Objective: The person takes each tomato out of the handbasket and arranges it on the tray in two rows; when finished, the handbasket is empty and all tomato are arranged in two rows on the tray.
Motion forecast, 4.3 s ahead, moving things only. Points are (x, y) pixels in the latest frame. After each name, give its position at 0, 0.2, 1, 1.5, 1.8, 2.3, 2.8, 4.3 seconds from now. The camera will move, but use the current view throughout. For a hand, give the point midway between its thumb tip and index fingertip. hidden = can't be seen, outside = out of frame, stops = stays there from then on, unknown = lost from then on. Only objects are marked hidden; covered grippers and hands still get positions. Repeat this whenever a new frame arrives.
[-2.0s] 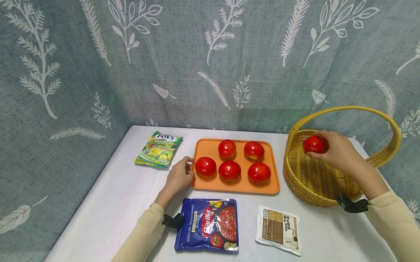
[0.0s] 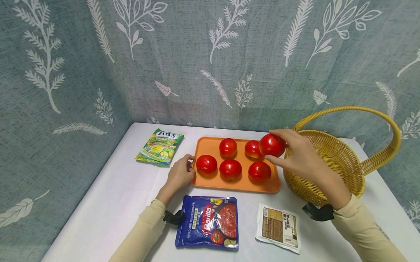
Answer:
red tomato: (272, 146) (269, 145) (255, 144) (244, 141) (239, 140) (228, 138) (220, 137) (207, 144)
right hand: (262, 147) (258, 146) (245, 143) (233, 141) (228, 140) (219, 138) (210, 136) (198, 143)

